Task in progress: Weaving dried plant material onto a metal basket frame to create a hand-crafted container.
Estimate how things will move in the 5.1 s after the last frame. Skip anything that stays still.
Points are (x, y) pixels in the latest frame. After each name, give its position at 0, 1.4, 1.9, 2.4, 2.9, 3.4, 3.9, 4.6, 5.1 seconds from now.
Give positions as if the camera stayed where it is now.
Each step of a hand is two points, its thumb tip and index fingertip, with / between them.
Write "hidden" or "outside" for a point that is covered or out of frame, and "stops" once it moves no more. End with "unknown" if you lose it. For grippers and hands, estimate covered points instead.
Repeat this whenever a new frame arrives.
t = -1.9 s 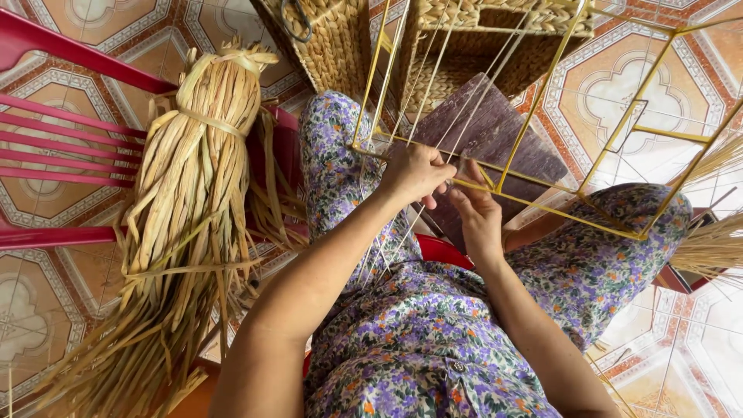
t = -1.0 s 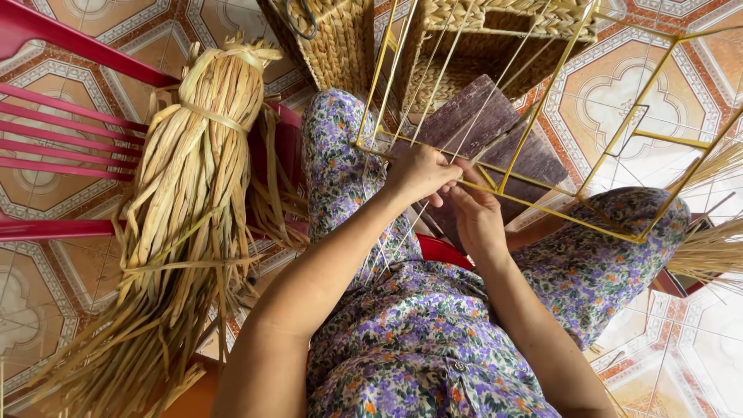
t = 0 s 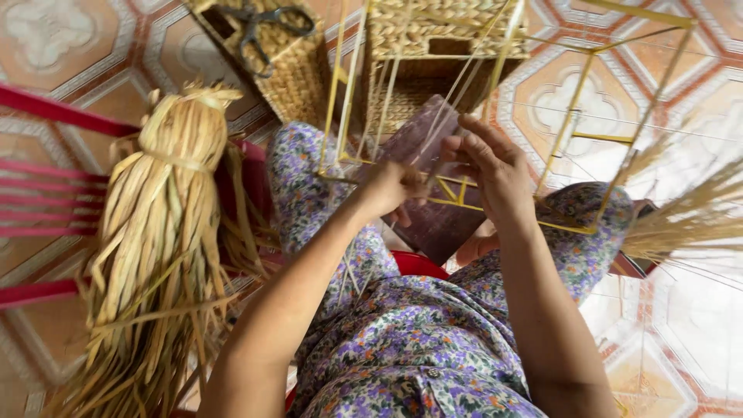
yellow wire basket frame: (493, 99) (484, 90) (484, 90) (470, 111) (472, 109) (464, 111) (467, 111) (478, 108) (485, 104)
short dried water hyacinth strip: (439, 166) hidden hidden (418, 174) (414, 143) (412, 150) (413, 149) (428, 191) (459, 203)
thin pale reed stick: hidden outside (581, 104) (507, 132) (434, 97) (421, 135) (417, 173) (428, 167) (426, 152)
left hand: (426, 192)/(423, 188) outside (435, 136)/(434, 121) (418, 180)/(407, 195) (414, 171)/(415, 177) (415, 171)/(410, 177) (413, 170)/(409, 176) (411, 179)/(417, 177) (425, 182)/(422, 174)

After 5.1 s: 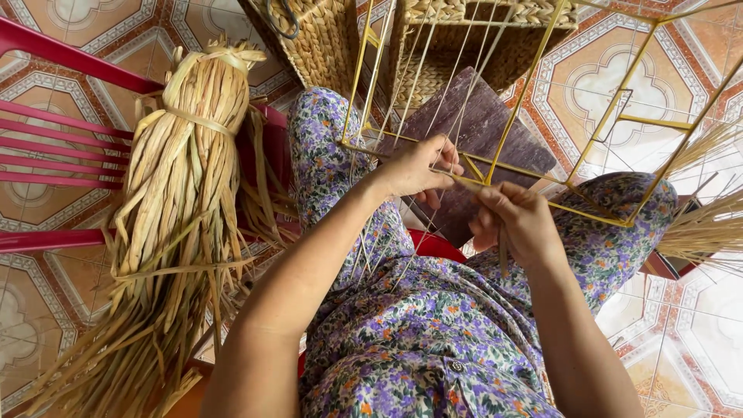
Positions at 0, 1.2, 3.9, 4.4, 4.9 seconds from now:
yellow wire basket frame: (525, 91) (520, 88) (515, 74) (513, 86) (515, 90)
short dried water hyacinth strip: (488, 195) (500, 177) (464, 162) (473, 154) (470, 143)
thin pale reed stick: (455, 139) (456, 137) (464, 104) stops
thin pale reed stick: hidden hidden hidden (553, 128) (536, 139)
left hand: (452, 171)/(449, 163) (444, 170)/(448, 147) (461, 139)/(455, 135) (462, 167)/(456, 177) (464, 160)/(457, 165)
right hand: (489, 186)/(479, 196) (508, 168)/(485, 163) unknown

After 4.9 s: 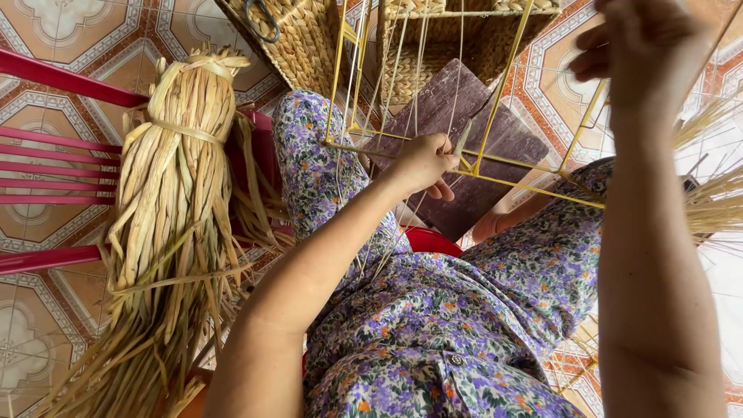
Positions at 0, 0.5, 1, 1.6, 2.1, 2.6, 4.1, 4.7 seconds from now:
short dried water hyacinth strip: (462, 139) (454, 139) (451, 137) (454, 135) (456, 157) (456, 173) (481, 183) (483, 158)
thin pale reed stick: (528, 134) (462, 148) (452, 160) (452, 152) (454, 145) (452, 143) (460, 130) (457, 123)
left hand: (457, 157)/(450, 162) (450, 156)/(446, 160) (448, 155)/(444, 158) (447, 154)/(443, 151) (449, 158)/(458, 164) (448, 160)/(455, 165) (458, 159)/(457, 161) (462, 182)/(467, 164)
right hand: (617, 10)/(595, 22) (484, 165)/(480, 172) (429, 236)/(422, 254) (454, 210)/(440, 202) (439, 188)/(456, 151) (448, 180)/(442, 173) (501, 189)/(485, 195) (502, 149)/(486, 147)

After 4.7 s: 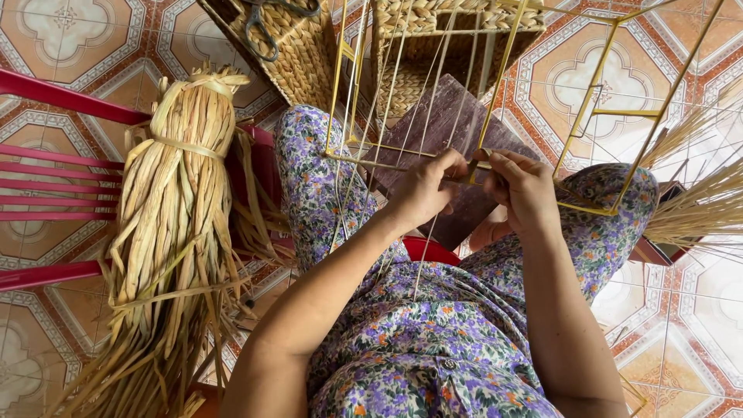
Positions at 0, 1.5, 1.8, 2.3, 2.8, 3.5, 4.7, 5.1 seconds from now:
short dried water hyacinth strip: (478, 166) (474, 178) (483, 166) (468, 185) (472, 196) (491, 170) (480, 196) (488, 191)
left hand: (459, 190)/(463, 172) (468, 190)/(464, 179) (470, 188)/(475, 168) (464, 187)/(459, 182) (467, 174)/(457, 184) (478, 191)/(481, 182) (469, 189)/(480, 184) (478, 189)/(476, 186)
right hand: (496, 157)/(481, 156) (490, 168)/(482, 170) (482, 160)/(476, 164) (484, 209)/(478, 203) (483, 204)/(475, 210) (506, 164)/(511, 159) (479, 203)/(475, 201) (505, 197)/(492, 200)

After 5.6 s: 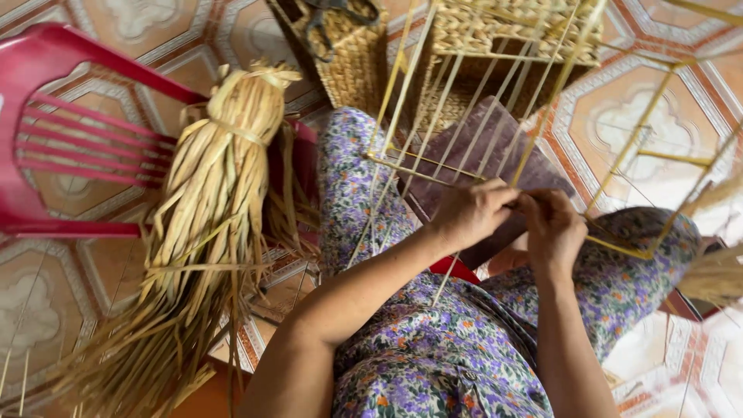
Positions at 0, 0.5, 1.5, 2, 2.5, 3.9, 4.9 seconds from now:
yellow wire basket frame: (540, 122) (528, 119) (567, 118) (559, 118) (555, 120) (563, 122) (564, 121)
short dried water hyacinth strip: (517, 203) (513, 202) (505, 194) (528, 220) (516, 232) hidden hidden
long dried water hyacinth strip: hidden hidden (555, 218) (561, 247) hidden (606, 300) (664, 217)
left hand: (513, 209)/(513, 197) (281, 168)/(275, 154) (518, 231)/(514, 215) (511, 200)/(507, 194) (506, 199)/(508, 188) (516, 205)/(522, 207) (531, 206)/(514, 215)
right hand: (523, 199)/(526, 196) (525, 190)/(528, 195) (551, 221)/(543, 213) (622, 240)/(625, 227) unknown

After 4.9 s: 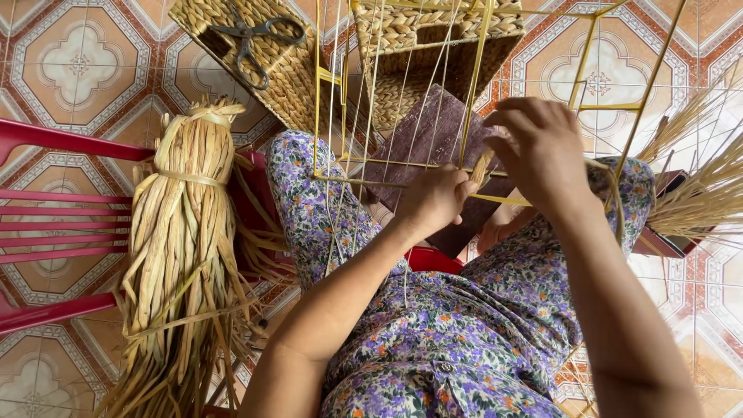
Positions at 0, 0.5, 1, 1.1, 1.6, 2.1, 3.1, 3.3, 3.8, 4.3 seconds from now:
long dried water hyacinth strip: (592, 165) (570, 152) (558, 178) (573, 177) (584, 210) (545, 217) (592, 99) (572, 75) (534, 74) (538, 60)
left hand: (477, 183)/(465, 195) (470, 178)/(459, 186) (467, 182)/(462, 183) (468, 181)/(461, 185) (460, 188)/(452, 184) (454, 184)/(461, 177) (466, 191)/(461, 196) (465, 191)/(464, 190) (457, 192)/(461, 189) (447, 186)/(449, 174)
right hand: (494, 144)/(491, 134) (478, 201)/(478, 180) (463, 191)/(464, 164) (464, 191)/(472, 156) (464, 210)/(458, 215) (463, 271)/(467, 262) (639, 111)/(601, 139) (499, 198)/(497, 185) (472, 200)/(478, 194) (456, 191)/(463, 182)

